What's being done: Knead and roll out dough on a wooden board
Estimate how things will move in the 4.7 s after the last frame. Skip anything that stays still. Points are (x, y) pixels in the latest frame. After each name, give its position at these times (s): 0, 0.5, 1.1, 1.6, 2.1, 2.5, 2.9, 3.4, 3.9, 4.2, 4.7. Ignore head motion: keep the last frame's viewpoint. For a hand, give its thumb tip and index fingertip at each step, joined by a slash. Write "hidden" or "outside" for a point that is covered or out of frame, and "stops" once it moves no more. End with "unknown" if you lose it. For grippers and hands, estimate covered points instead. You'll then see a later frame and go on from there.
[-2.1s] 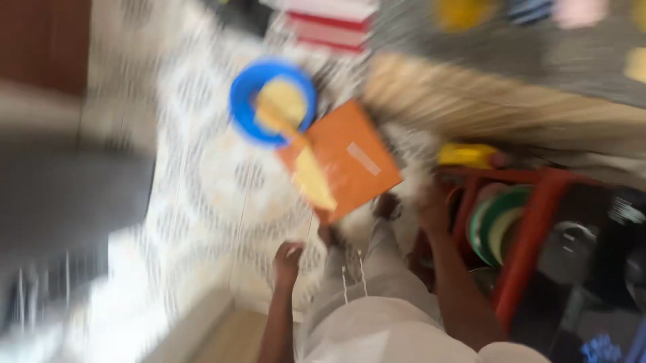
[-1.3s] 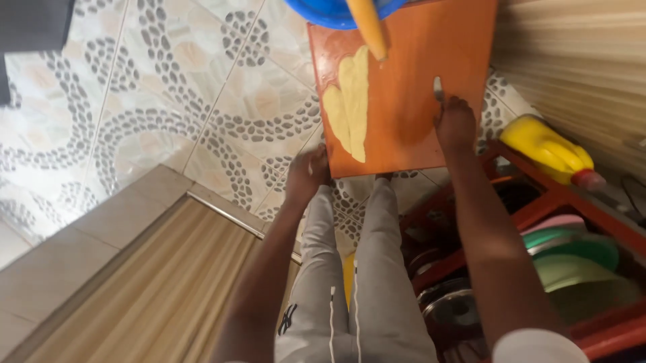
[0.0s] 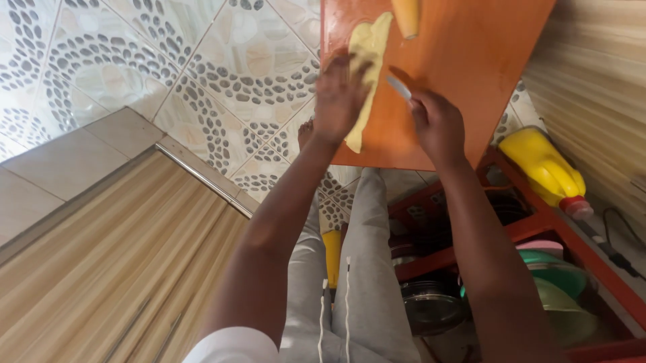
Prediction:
table knife: (404, 91) (364, 63) (387, 80) (405, 94) (365, 100) (412, 116) (470, 130) (453, 76) (345, 90) (341, 96) (366, 103)
left hand: (377, 76)/(370, 67) (343, 77)/(344, 54) (339, 77)/(342, 48) (352, 74)/(350, 59) (343, 111)/(345, 94) (339, 113)/(341, 95) (336, 129)/(337, 116) (379, 121)/(368, 106) (334, 101)/(309, 81) (341, 100)/(311, 77) (345, 98)/(310, 67)
right hand: (414, 102)/(411, 101) (389, 74)/(377, 66) (467, 90)/(463, 75) (428, 118)/(418, 97) (383, 118)/(376, 105) (435, 130)/(430, 121) (482, 154)/(474, 132) (455, 91)/(449, 94) (379, 109)/(360, 97) (376, 109)/(358, 98) (401, 122)/(388, 108)

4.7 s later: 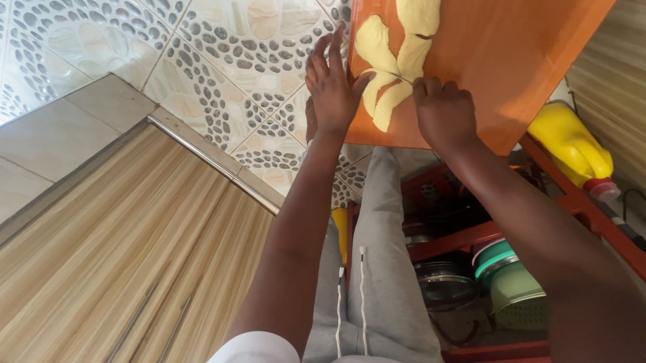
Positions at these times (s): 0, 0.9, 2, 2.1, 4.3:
table knife: (401, 78) (496, 24) (512, 9) stops
broad cut dough piece: (418, 16) (418, 16) (436, 32) (436, 47) hidden
left hand: (376, 71)/(337, 33) (395, 10)/(380, 8) (437, 47)/(432, 29) (441, 57)/(433, 40) (365, 175)/(356, 154)
right hand: (438, 100)/(425, 84) (503, 46)/(498, 46) (424, 48)/(432, 4) (429, 61)/(434, 20) outside

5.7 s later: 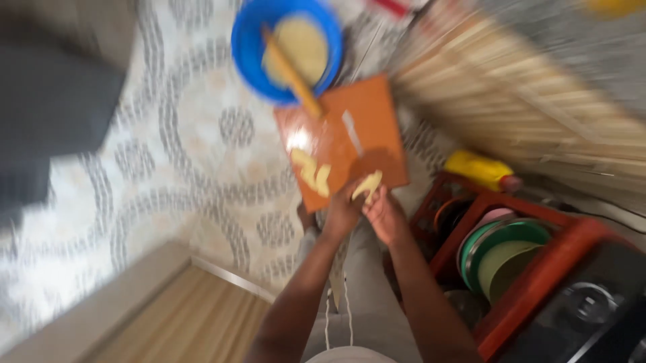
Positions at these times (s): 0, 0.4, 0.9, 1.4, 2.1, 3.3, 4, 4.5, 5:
squarish cut dough piece: (367, 185) (494, 239) outside outside hidden hidden hidden hidden hidden
tapered cut dough piece: (323, 180) (323, 180) (323, 180) (323, 180) (323, 180) (313, 176) (307, 175) (312, 172) (313, 179)
left hand: (367, 191)/(368, 174) (466, 211)/(466, 192) (629, 212)/(611, 193) (451, 154)/(453, 145) (314, 203)/(311, 199) (320, 190)/(316, 191) (308, 181)/(304, 171) (315, 181)/(311, 163) (315, 184)/(314, 175)
right hand: (383, 187)/(378, 188) (463, 214)/(462, 195) (595, 231)/(602, 211) outside (335, 177)/(333, 165) (322, 173)/(317, 167) (323, 181)/(322, 173) (318, 183)/(320, 181) (314, 191)/(321, 188)

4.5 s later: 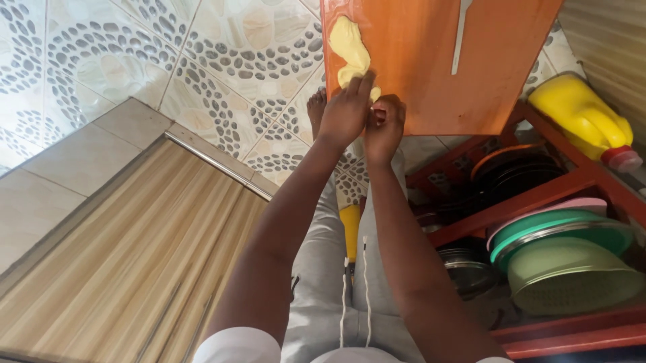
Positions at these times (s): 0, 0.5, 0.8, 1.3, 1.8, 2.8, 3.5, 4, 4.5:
table knife: (460, 32) (460, 32) (460, 32) (460, 32) (460, 32) (460, 32) (460, 32) (460, 32) outside
tapered cut dough piece: (374, 95) (371, 110) (389, 126) (504, 277) hidden outside outside hidden hidden
small dough scrap: (347, 75) (347, 75) (347, 75) (347, 75) (347, 75) (347, 75) (347, 75) (347, 75) (353, 57)
left hand: (367, 102)/(371, 71) (368, 109)/(370, 93) (394, 124)/(389, 110) (491, 277)/(509, 236) unknown
right hand: (370, 104)/(376, 105) (360, 118)/(375, 117) (382, 138)/(396, 116) (516, 288)/(507, 234) unknown

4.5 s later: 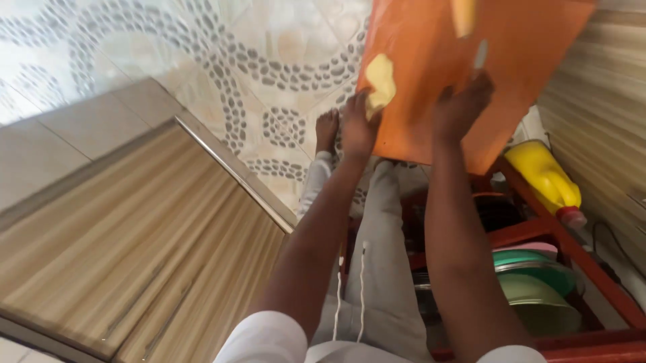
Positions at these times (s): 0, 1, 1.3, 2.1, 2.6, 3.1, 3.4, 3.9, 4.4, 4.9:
table knife: (479, 61) (422, 106) (495, 98) (470, 82) stops
rounded cut dough piece: (381, 74) (381, 74) (381, 74) (383, 77) (382, 86) (456, 158) (592, 289) outside outside outside
small dough scrap: (376, 100) (383, 107) (388, 107) (379, 111) stops
left hand: (383, 113)/(368, 92) (374, 110)/(368, 114) (390, 122)/(381, 109) (377, 78)/(377, 64) (383, 91)/(382, 68) (447, 177)/(463, 156) outside outside outside outside
right hand: (450, 92)/(472, 79) (443, 116)/(440, 113) (512, 108)/(505, 97) (393, 91)/(396, 63) (376, 95)/(385, 76) (454, 181)/(477, 150) (587, 331)/outside outside outside outside

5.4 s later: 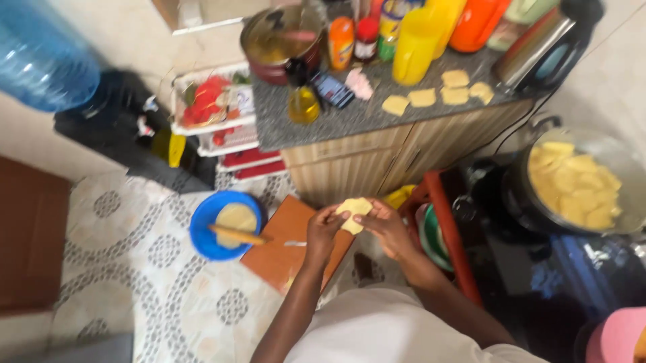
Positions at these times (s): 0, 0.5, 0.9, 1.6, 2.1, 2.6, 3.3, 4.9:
rounded cut dough piece: (354, 214) (397, 139) (451, 104) hidden hidden hidden hidden hidden
left hand: (350, 212)/(345, 202) (342, 174)/(344, 169) (314, 203)/(316, 202) (309, 292)/(311, 286) (322, 328)/(322, 323) (273, 362)/(278, 359) (273, 290)/(279, 290) (226, 295)/(230, 294)
right hand: (355, 217)/(356, 201) (405, 133)/(403, 131) (456, 94)/(451, 98) (431, 101)/(442, 90) (313, 283)/(295, 267) (291, 288)/(283, 282) (311, 253)/(312, 243) (243, 219)/(242, 205)

